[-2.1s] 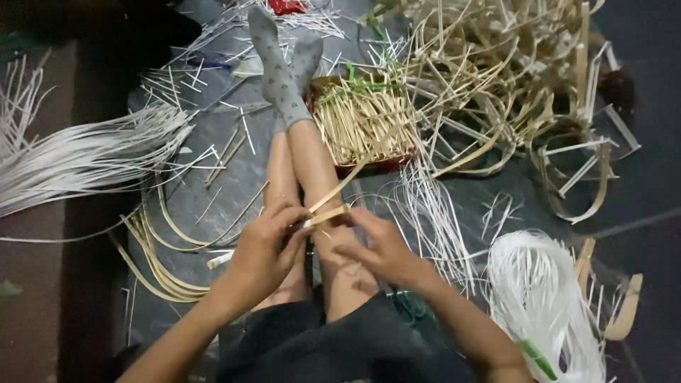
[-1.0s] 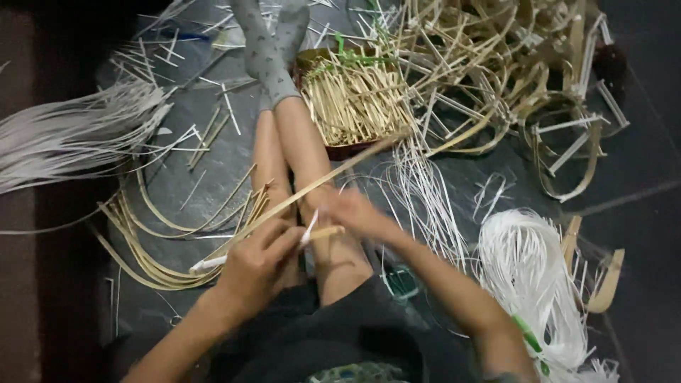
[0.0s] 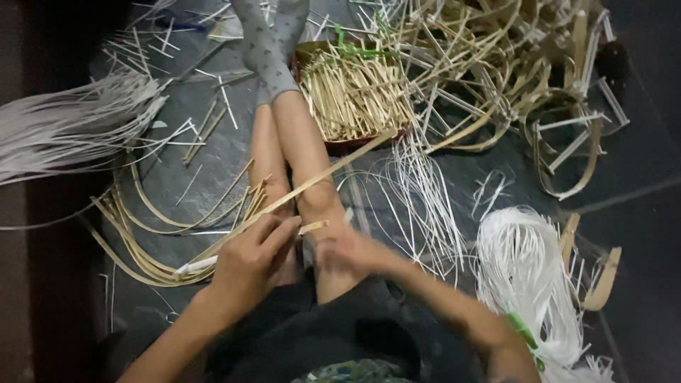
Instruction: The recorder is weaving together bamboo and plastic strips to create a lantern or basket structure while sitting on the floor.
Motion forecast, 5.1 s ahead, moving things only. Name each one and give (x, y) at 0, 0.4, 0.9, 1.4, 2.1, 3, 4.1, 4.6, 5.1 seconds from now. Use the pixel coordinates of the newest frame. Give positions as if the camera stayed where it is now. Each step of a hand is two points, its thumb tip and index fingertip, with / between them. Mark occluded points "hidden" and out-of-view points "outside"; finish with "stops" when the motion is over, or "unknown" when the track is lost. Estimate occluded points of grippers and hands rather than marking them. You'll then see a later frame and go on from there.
bamboo strip frame with white-wrapped crosspiece: (279, 203) (277, 205) (269, 206) (260, 211) (250, 210) (245, 205) (235, 200) (234, 204) (239, 208)
white plastic binding strip: (309, 247) (316, 219) (302, 250) (303, 255) (314, 261) (320, 272) (318, 210) (315, 211) (335, 253)
left hand: (288, 250)/(297, 225) (300, 252)/(301, 234) (291, 248)/(294, 231) (293, 253)/(293, 236) (292, 258)/(298, 238) (298, 254)/(304, 240) (302, 264)/(309, 248) (307, 257)/(311, 248) (286, 225)/(289, 220)
right hand: (320, 244)/(316, 251) (325, 209)/(320, 223) (314, 264)/(300, 249) (316, 254)/(313, 265) (325, 268)/(319, 277) (332, 291)/(332, 309) (331, 166)/(318, 180) (330, 175)/(321, 191) (382, 285)/(379, 291)

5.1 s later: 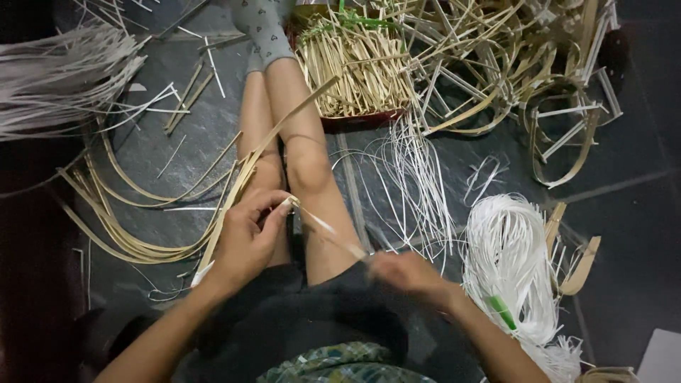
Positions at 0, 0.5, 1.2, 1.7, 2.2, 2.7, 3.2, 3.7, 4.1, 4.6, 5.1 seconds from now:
bamboo strip frame with white-wrapped crosspiece: (236, 183) (247, 181) (233, 176) (236, 193) (242, 210) (277, 268) (228, 322) (177, 296) (181, 308) (173, 309) (173, 310)
white plastic binding strip: (332, 234) (325, 231) (320, 259) (341, 257) (354, 223) (367, 220) (365, 248) (332, 275) (342, 247) stops
left hand: (286, 205)/(289, 199) (307, 223)/(309, 217) (303, 233)/(304, 225) (322, 234)/(329, 231) (354, 204)/(357, 189) (332, 122)/(335, 110) (331, 185)/(341, 173) (296, 256)/(304, 247) (305, 276)/(313, 278) (326, 293)/(313, 275) (324, 296)/(316, 276)
right hand: (379, 269)/(375, 274) (333, 246)/(324, 226) (335, 281)/(340, 297) (345, 247)/(332, 233) (371, 195)/(371, 188) (381, 195)/(380, 190) (357, 221)/(358, 218) (315, 255)/(318, 248) stops

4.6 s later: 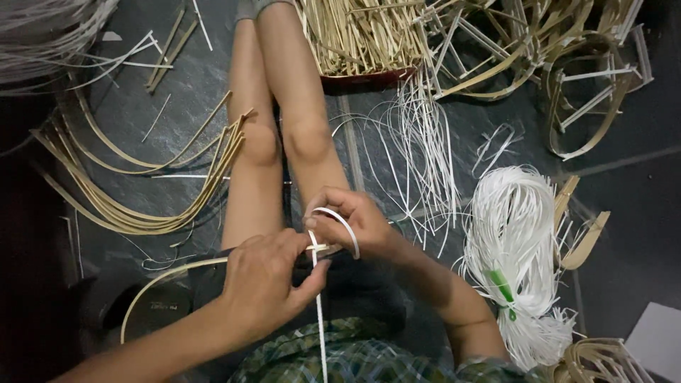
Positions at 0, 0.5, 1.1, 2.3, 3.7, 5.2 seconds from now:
bamboo strip frame with white-wrapped crosspiece: (160, 281) (160, 282) (162, 287) (163, 289) (173, 276) (195, 289)
white plastic binding strip: (343, 220) (346, 223) (349, 226) (324, 246) (332, 225) (361, 205)
left hand: (326, 269)/(312, 249) (323, 271)/(315, 250) (298, 270)/(312, 247) (288, 280)/(311, 248) (284, 229)/(299, 213) (291, 236)/(304, 219)
right hand: (311, 224)/(310, 222) (316, 226)/(316, 223) (323, 230)/(327, 232) (328, 244)/(321, 256) (360, 231)/(361, 244) (316, 230)/(312, 223)

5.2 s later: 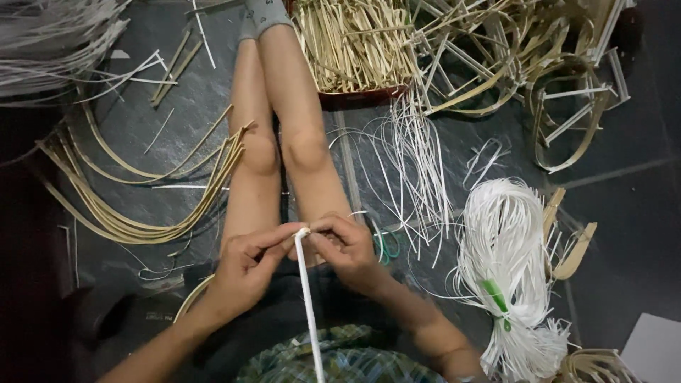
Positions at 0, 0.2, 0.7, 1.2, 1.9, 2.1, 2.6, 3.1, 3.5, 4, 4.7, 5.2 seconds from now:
bamboo strip frame with white-wrapped crosspiece: (194, 296) (187, 285) (211, 309) (313, 288) (320, 296) (277, 356) (246, 301) (321, 212) (250, 274) (290, 300) (297, 341) (292, 337)
white plastic binding strip: (356, 214) (309, 225) (359, 252) (321, 210) (305, 215) (311, 215) (214, 178) (225, 193) (255, 202) (253, 225) (240, 225) (316, 249)
left hand: (288, 243)/(301, 227) (269, 231)/(280, 209) (202, 180)/(205, 164) (283, 215)/(293, 201) (296, 220)/(310, 209) (307, 212)/(317, 206) (290, 183)/(299, 170) (298, 175)/(303, 156) (299, 208)/(312, 191) (293, 237)/(308, 223) (319, 295)/(327, 300) (332, 288)/(348, 287)
right hand: (313, 237)/(309, 231) (320, 234)/(312, 228) (496, 325)/(485, 315) (325, 214)/(325, 206) (310, 220)/(303, 207) (317, 219)/(313, 210) (339, 171)/(328, 149) (333, 152)/(330, 137) (332, 238)/(330, 231) (357, 225)/(350, 231) (306, 263)/(305, 254) (254, 163)/(258, 150)

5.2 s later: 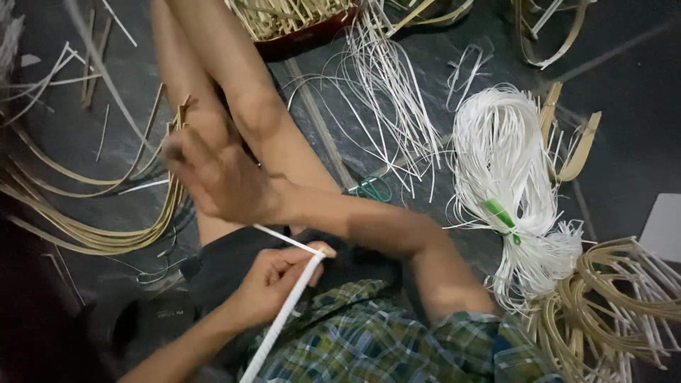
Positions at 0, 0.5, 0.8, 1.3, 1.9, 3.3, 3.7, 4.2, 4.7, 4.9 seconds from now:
bamboo strip frame with white-wrapped crosspiece: (282, 317) (166, 176) (105, 112) (105, 65) (220, 96) (64, 49) stops
white plastic binding strip: (271, 233) (329, 124) (243, 197) (259, 108) (306, 142) hidden hidden hidden hidden hidden
green-handled scissors: (368, 189) (368, 189) (368, 189) (365, 200) (360, 223) (350, 185) (371, 193) stops
long curved bamboo strip: hidden hidden hidden hidden hidden (103, 192) outside outside outside (48, 207)
short bamboo stick: hidden hidden hidden hidden hidden hidden hidden (267, 22) outside (222, 69)
left hand: (311, 262)/(330, 256) (171, 196)/(183, 196) (150, 173)/(162, 171) (215, 133)/(215, 100) (271, 182)/(280, 158) (154, 127)/(152, 120) (116, 145)/(111, 129) (140, 190)/(136, 155) (146, 181)/(129, 146) (181, 184)/(166, 167)
right hand: (172, 157)/(168, 142) (349, 123)/(332, 129) (309, 226)/(308, 220) (376, 217)/(381, 197) (342, 242)/(337, 221) (357, 183)/(362, 174) (304, 101)/(302, 91) (274, 40)/(276, 34) outside/(310, 1) (288, 63)/(278, 63)

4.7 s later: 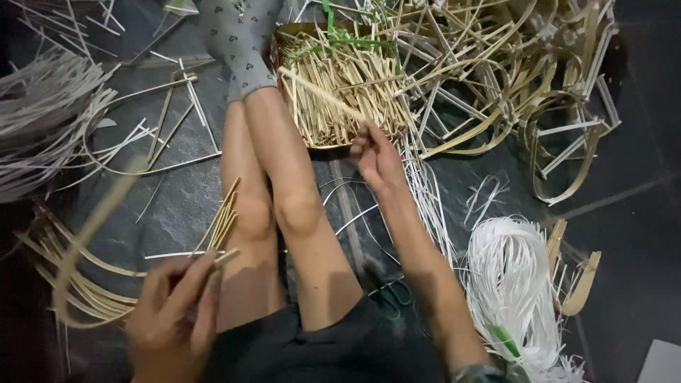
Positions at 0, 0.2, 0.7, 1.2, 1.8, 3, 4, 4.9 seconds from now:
long curved bamboo strip: (66, 271) (129, 308) (165, 330) (178, 332) (181, 332) (218, 304) (167, 300) (110, 337)
short bamboo stick: (325, 98) (288, 179) (259, 301) (256, 309) (292, 329) (221, 303) (189, 334) (280, 339)
white plastic binding strip: hidden hidden hidden hidden hidden (442, 269) (289, 312) (274, 320)
left hand: (211, 282)/(210, 252) (243, 291)/(237, 277) (264, 322)/(259, 303) (268, 333)/(262, 319) (283, 334)/(280, 325) (230, 312)/(225, 309) (196, 335)/(200, 330) (269, 351)/(277, 338)
right hand: (372, 123)/(365, 129) (345, 183)/(336, 180) (289, 301)/(275, 289) (284, 324)/(280, 312) (297, 332)/(295, 322) (443, 258)/(443, 271) (329, 318)/(321, 316) (276, 317)/(270, 316)

